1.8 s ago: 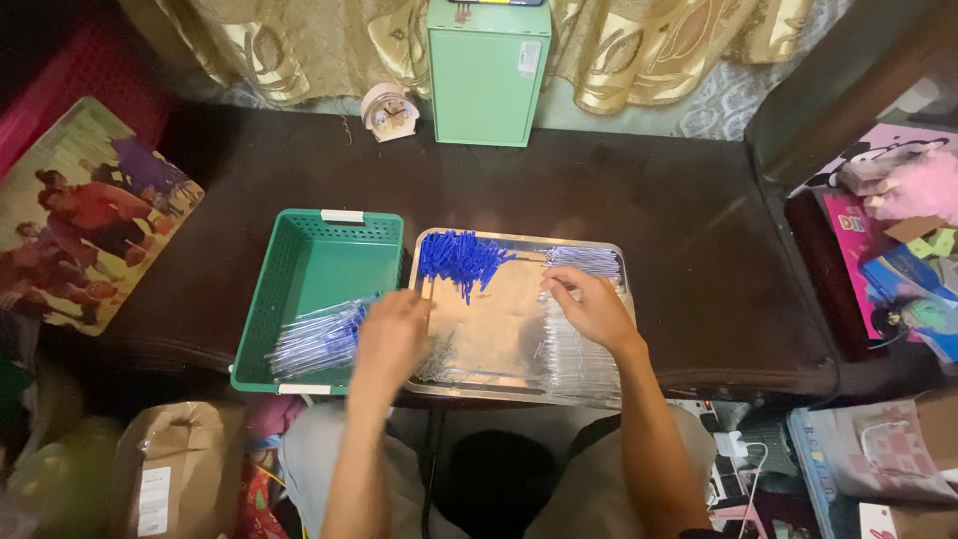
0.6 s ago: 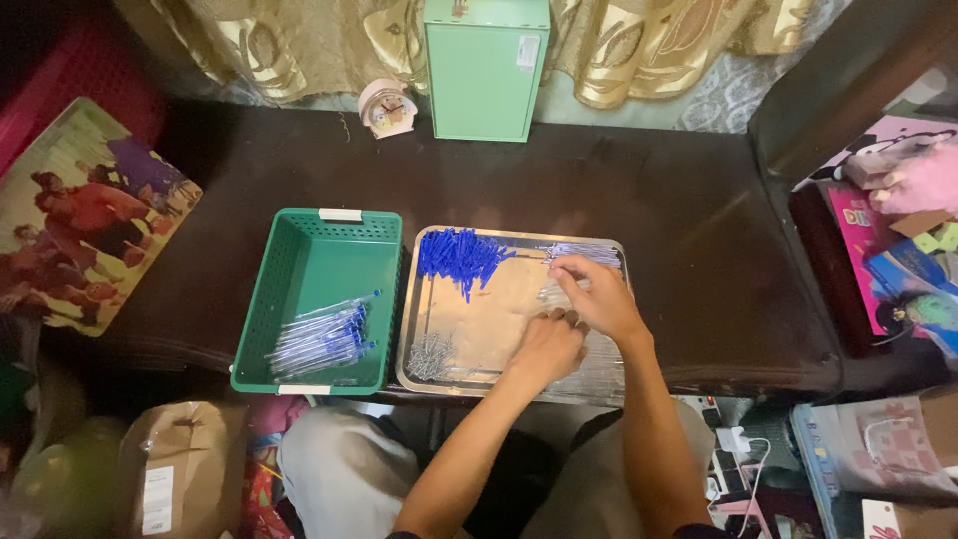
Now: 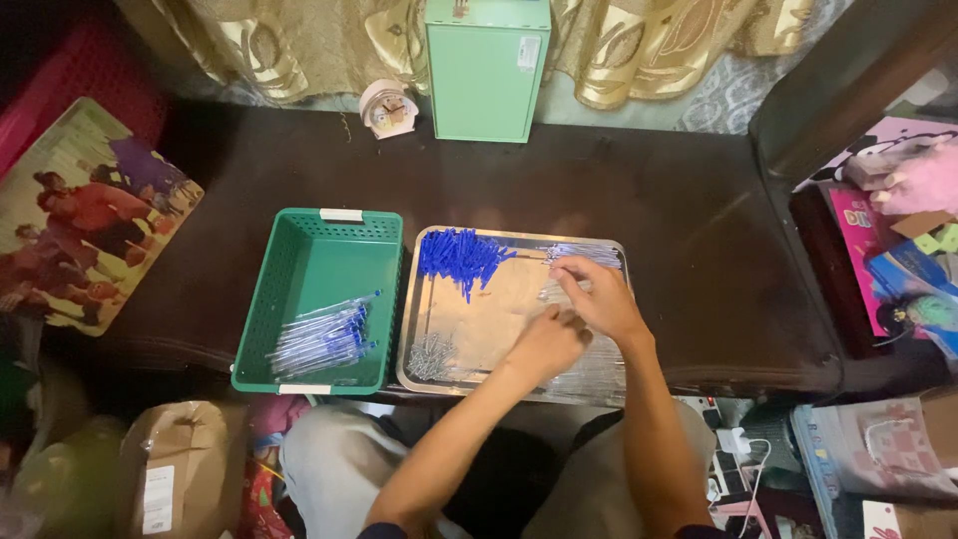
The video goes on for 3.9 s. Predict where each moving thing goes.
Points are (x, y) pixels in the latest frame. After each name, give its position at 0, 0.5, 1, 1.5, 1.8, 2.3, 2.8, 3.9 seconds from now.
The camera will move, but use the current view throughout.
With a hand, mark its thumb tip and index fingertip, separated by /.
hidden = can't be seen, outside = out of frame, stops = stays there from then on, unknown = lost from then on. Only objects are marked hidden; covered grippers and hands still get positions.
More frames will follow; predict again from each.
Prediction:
clear pen barrel: hidden (480, 331) (462, 309) (458, 308) (458, 306) (457, 306) (456, 305) (473, 311)
left hand: (579, 341)/(580, 338) (463, 341)/(480, 331) (464, 320)/(479, 301) (458, 318)/(471, 300) (458, 314)/(469, 300) (455, 316)/(468, 303) (455, 317)/(466, 304) (472, 322)/(487, 307)
right hand: (560, 277)/(550, 268) (519, 315)/(507, 304) (463, 376)/(442, 349) (459, 382)/(452, 357) (464, 378)/(466, 371) (474, 377)/(469, 372) (475, 376)/(473, 373) (500, 301)/(497, 296)

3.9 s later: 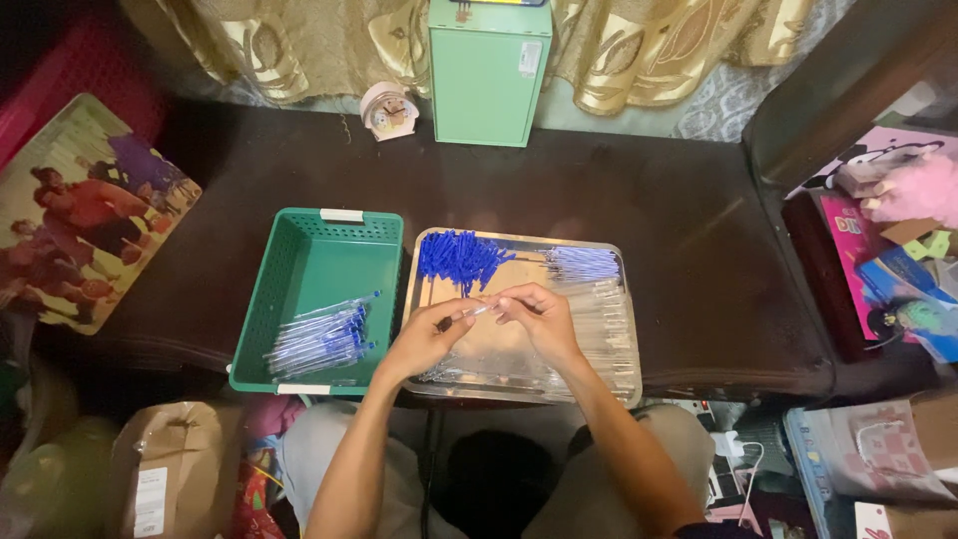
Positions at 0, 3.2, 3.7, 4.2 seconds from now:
clear pen barrel: (476, 311) (488, 305) (495, 309) (501, 322)
right hand: (502, 301)/(500, 296) (521, 287)/(521, 275) (528, 293)/(527, 280) (532, 302)/(532, 290)

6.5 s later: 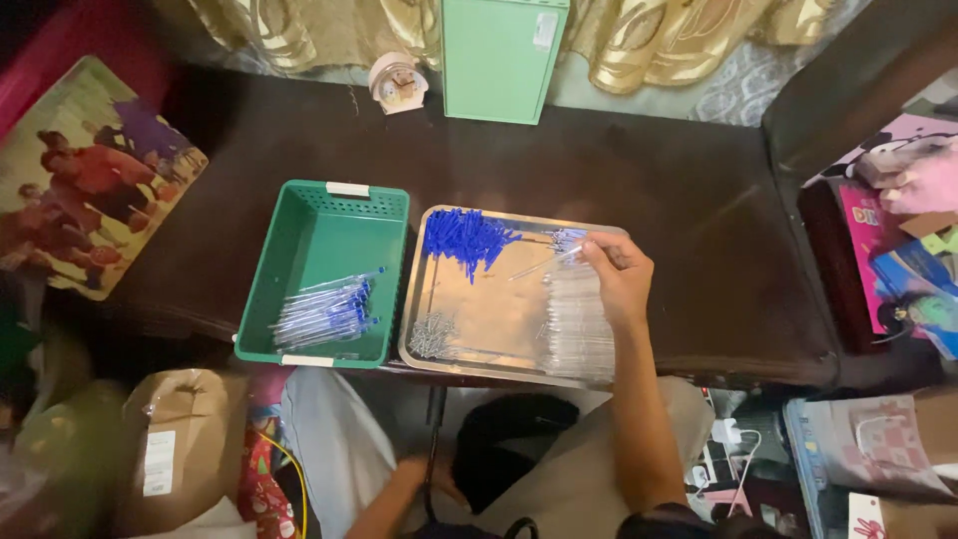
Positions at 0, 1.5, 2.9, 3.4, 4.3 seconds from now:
clear pen barrel: (548, 262) (574, 275) (511, 292) (489, 284) (484, 286)
left hand: (462, 517)/(462, 493) (453, 394)/(454, 391) (506, 303)/(517, 287) (486, 298)/(499, 279) (488, 294)/(496, 280)
right hand: (589, 250)/(590, 240) (615, 276)/(616, 267) (587, 285)/(589, 277) (594, 249)/(592, 242) (594, 248)/(596, 249)

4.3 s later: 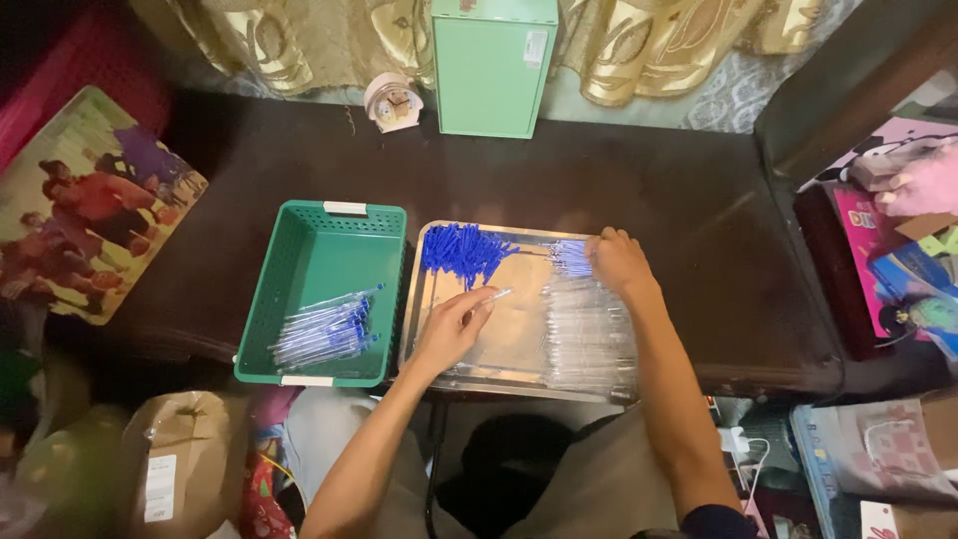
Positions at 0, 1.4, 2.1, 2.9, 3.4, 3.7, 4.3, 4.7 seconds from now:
clear pen barrel: (484, 302) (480, 309) (490, 313) (474, 311) (466, 306) stops
thin pen ink refill: hidden (537, 296) (513, 304) (478, 308) hidden hidden hidden hidden
left hand: (487, 310)/(496, 295) (489, 316)/(500, 301) (493, 321)/(504, 309) (483, 318)/(493, 302) (475, 308)/(482, 286) (469, 306)/(473, 282) (472, 306)/(477, 288) (476, 306)/(483, 292)
right hand: (594, 260)/(595, 260) (550, 298)/(545, 292) (526, 304)/(520, 293) (518, 299)/(512, 277) (519, 287)/(512, 272) (520, 262)/(517, 254) (527, 259)/(525, 255) (532, 257)/(532, 253)

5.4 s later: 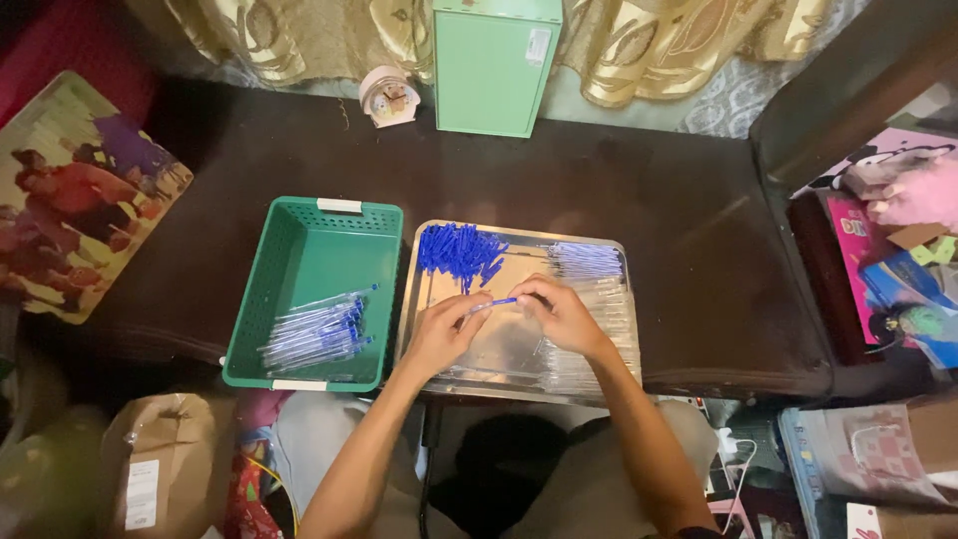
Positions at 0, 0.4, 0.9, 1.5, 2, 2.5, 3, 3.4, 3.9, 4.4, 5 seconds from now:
clear pen barrel: (473, 310) (475, 309) (476, 318) (476, 320) (478, 320) (377, 288) (330, 303) (330, 302) hidden hidden hidden
blue plastic pen part: (506, 301) (505, 302) (491, 313) (485, 315) (487, 316) (400, 280) (352, 297) hidden hidden hidden hidden
left hand: (482, 315)/(490, 302) (488, 314)/(498, 302) (488, 319)/(494, 311) (491, 323)/(490, 314) (492, 323)/(492, 316) (387, 295)/(396, 286) (334, 318)/(342, 322) (313, 328)/(329, 321) (312, 342)/(325, 321) (388, 320)/(398, 308) (593, 372)/(595, 348)
right hand: (522, 299)/(511, 298) (520, 300)/(510, 300) (510, 311)/(499, 310) (508, 316)/(496, 313) (504, 316)/(499, 313) (521, 294)/(520, 285) (537, 282)/(539, 273) (538, 280)/(539, 271) (549, 272)/(551, 263) (569, 262)/(571, 253) (574, 255)/(577, 248)

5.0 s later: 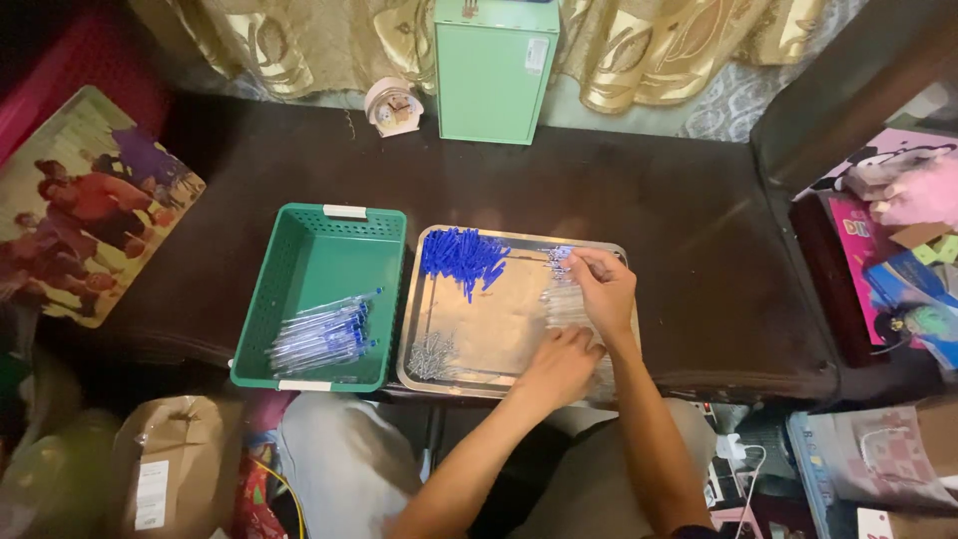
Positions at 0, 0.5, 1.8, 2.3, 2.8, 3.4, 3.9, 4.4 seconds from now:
clear pen barrel: hidden hidden (461, 324) (473, 331) (473, 331) (477, 329) (481, 325) (478, 317)
small metal spring: hidden hidden hidden hidden (519, 313) (504, 313) (499, 313) (494, 306)
left hand: (592, 374)/(593, 350) (595, 372)/(598, 354) (463, 332)/(476, 318) (483, 337)/(490, 325) (483, 336)/(490, 325) (484, 337)/(496, 317) (481, 332)/(497, 318) (477, 327)/(489, 317)
right hand: (571, 258)/(573, 251) (567, 258)/(569, 250) (535, 344)/(531, 322) (537, 360)/(532, 348) (531, 352)/(529, 350) (511, 322)/(503, 314) (508, 316)/(492, 307) (508, 305)/(506, 292)

